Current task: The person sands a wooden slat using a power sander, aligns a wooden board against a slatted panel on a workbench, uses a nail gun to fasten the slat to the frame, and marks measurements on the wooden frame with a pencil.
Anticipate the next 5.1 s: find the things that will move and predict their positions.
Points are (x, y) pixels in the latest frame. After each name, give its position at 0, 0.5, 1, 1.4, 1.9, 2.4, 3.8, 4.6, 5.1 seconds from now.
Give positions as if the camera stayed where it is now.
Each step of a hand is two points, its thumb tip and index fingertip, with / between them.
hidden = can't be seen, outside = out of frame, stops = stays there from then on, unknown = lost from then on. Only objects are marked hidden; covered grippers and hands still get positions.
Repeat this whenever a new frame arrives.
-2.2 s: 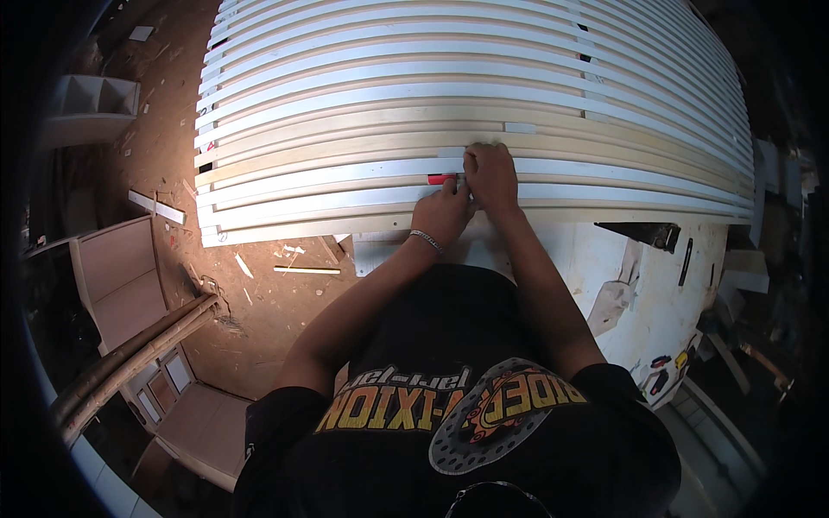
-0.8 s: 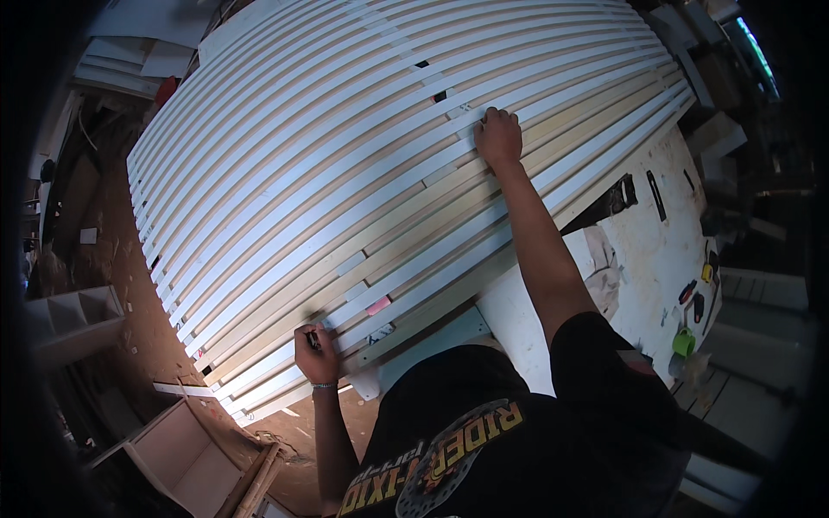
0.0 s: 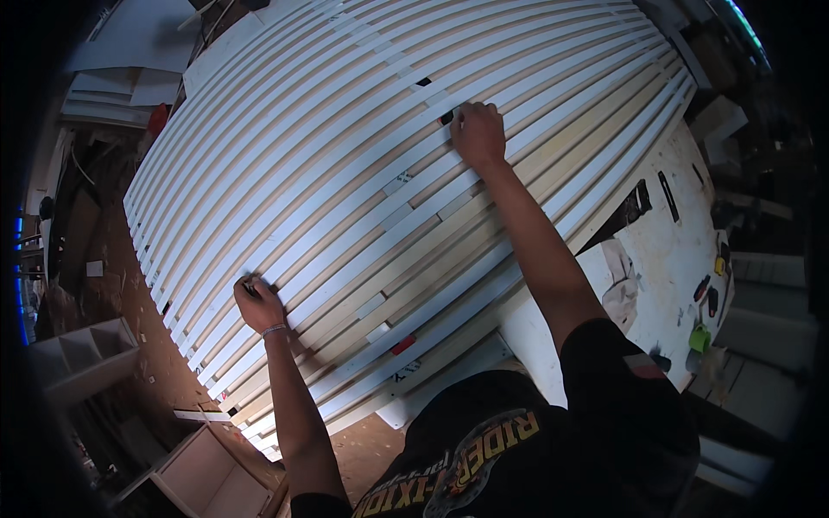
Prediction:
black and white spacer block: (451, 117) (449, 117) (378, 165) stops
white and black spacer block: (420, 84) (420, 84) (420, 84) (413, 85) (358, 124) stops
plain white spacer block: hidden hidden hidden hidden (400, 62) (332, 117) stops
plain white spacer block: hidden hidden hidden hidden hidden (381, 51) (338, 94) stops
plain white spacer block: hidden hidden hidden hidden hidden hidden (361, 43) (322, 67) (322, 67)
plain white spacer block: hidden hidden hidden hidden hidden hidden hidden (327, 38) (310, 53)
right hand: (450, 127)/(456, 123) (454, 114)/(464, 111) (428, 110)/(437, 107) (412, 97)/(422, 94) (405, 72)/(416, 65) (378, 70)/(386, 67) (363, 58)/(371, 51) (336, 48)/(341, 42) (354, 37)/(359, 33)

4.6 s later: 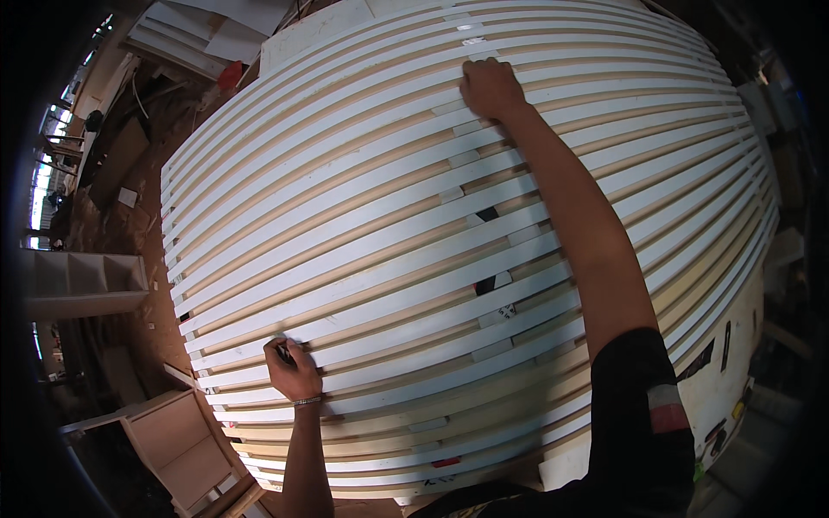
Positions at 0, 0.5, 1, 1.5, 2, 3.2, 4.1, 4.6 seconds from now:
small dark hand tool: (284, 354) (292, 355) (285, 361) (283, 362) (283, 362) (283, 364) (278, 335) (354, 489)
plain white spacer block: (465, 74) (436, 86) (436, 86) (436, 86) (436, 86) (436, 86) hidden hidden
plain white spacer block: hidden hidden (469, 59) (393, 85) (393, 85) (393, 85) hidden hidden
left hand: (287, 344)/(284, 342) (295, 344)/(289, 343) (290, 349)/(288, 349) (288, 351)/(286, 349) (285, 352)/(285, 350) (287, 352)/(286, 350) (278, 330)/(284, 334) (359, 480)/(363, 477)
right hand: (463, 83)/(469, 76) (487, 75)/(494, 72) (485, 57)/(495, 48) (429, 53)/(434, 46) (463, 41)/(476, 35) (384, 43)/(390, 27) (503, 444)/(508, 431) (458, 473)/(462, 470)

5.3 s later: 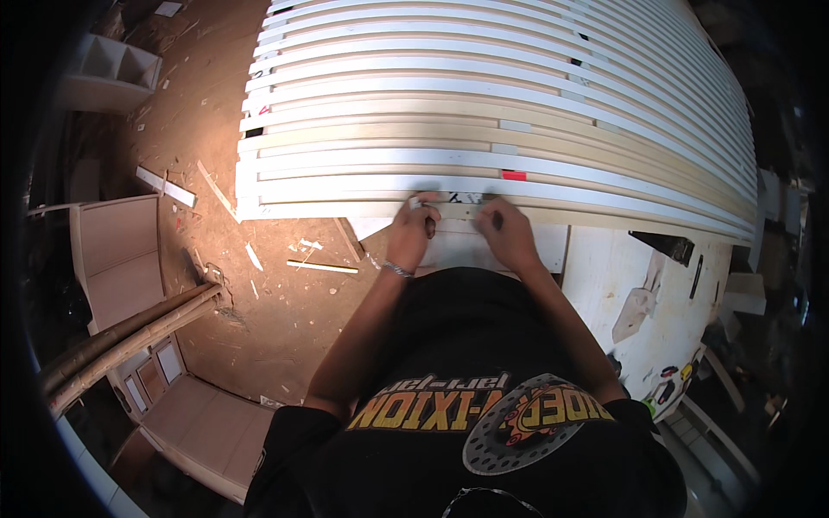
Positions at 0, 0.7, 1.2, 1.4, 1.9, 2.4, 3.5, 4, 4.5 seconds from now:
small dark hand tool: (429, 225) (415, 208) hidden hidden hidden hidden hidden hidden hidden
left hand: (427, 209)/(436, 200) (425, 201)/(427, 196) (453, 192)/(438, 168) (455, 193)/(437, 171) (455, 192)/(438, 172) (451, 188)/(445, 173) (439, 169)/(448, 159) (441, 169)/(432, 152) (431, 167)/(430, 145)
right hand: (481, 216)/(485, 212) (489, 212)/(489, 208) (484, 208)/(478, 200) (482, 208)/(475, 201) (476, 220)/(469, 203) (488, 210)/(490, 189) (466, 178)/(470, 182) (488, 174)/(490, 170) (476, 168)/(472, 163)

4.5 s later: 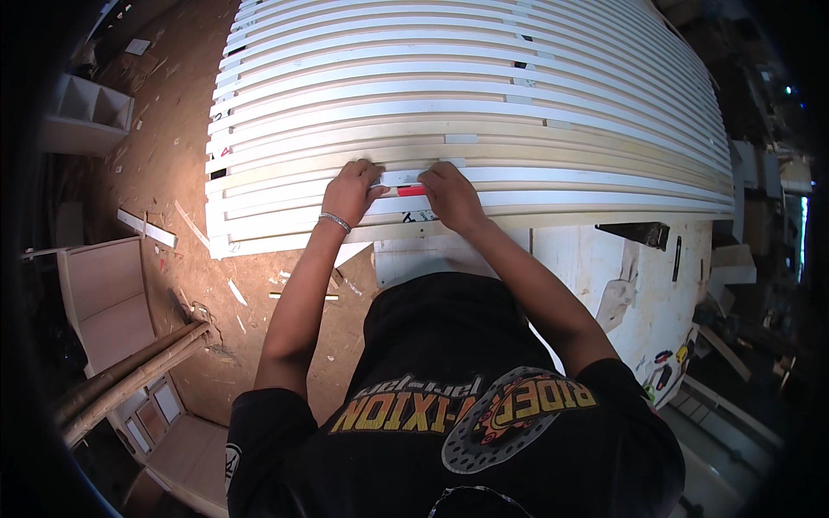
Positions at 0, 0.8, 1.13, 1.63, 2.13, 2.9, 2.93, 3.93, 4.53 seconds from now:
left hand: (384, 189)/(381, 168) (385, 186)/(378, 168) (385, 186)/(378, 168) (400, 192)/(393, 183) (387, 177)/(386, 163) (374, 169)/(378, 161) (369, 170)/(377, 160) (389, 163)/(381, 149) (386, 160)/(379, 147)
right hand: (427, 185)/(423, 180) (423, 191)/(415, 184) (408, 212)/(407, 185) (411, 213)/(409, 185) (422, 202)/(419, 179) (423, 172)/(426, 169) (419, 173)/(423, 170) (421, 158)/(416, 155) (422, 167)/(414, 162)

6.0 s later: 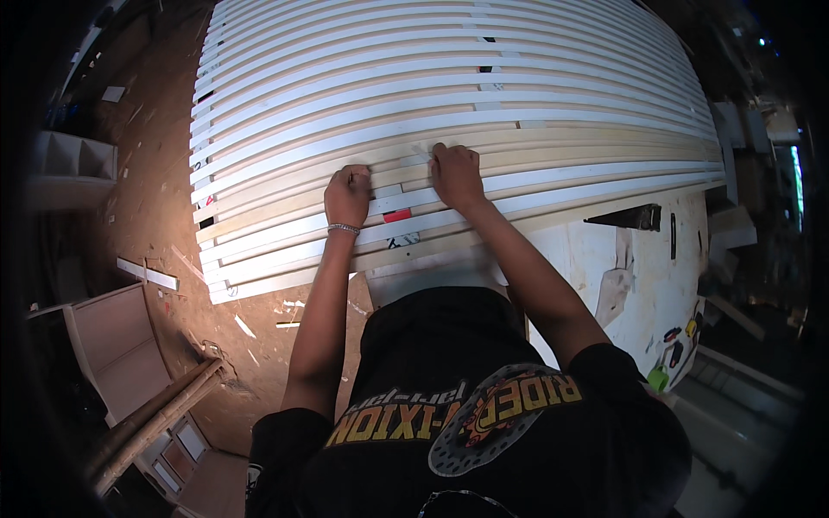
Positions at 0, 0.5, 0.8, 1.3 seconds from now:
pale grey spacer block: (418, 157) (377, 168) stops
right hand: (433, 163)/(436, 158) (401, 167)/(399, 163) (395, 162)/(388, 160) (382, 166)/(380, 164)

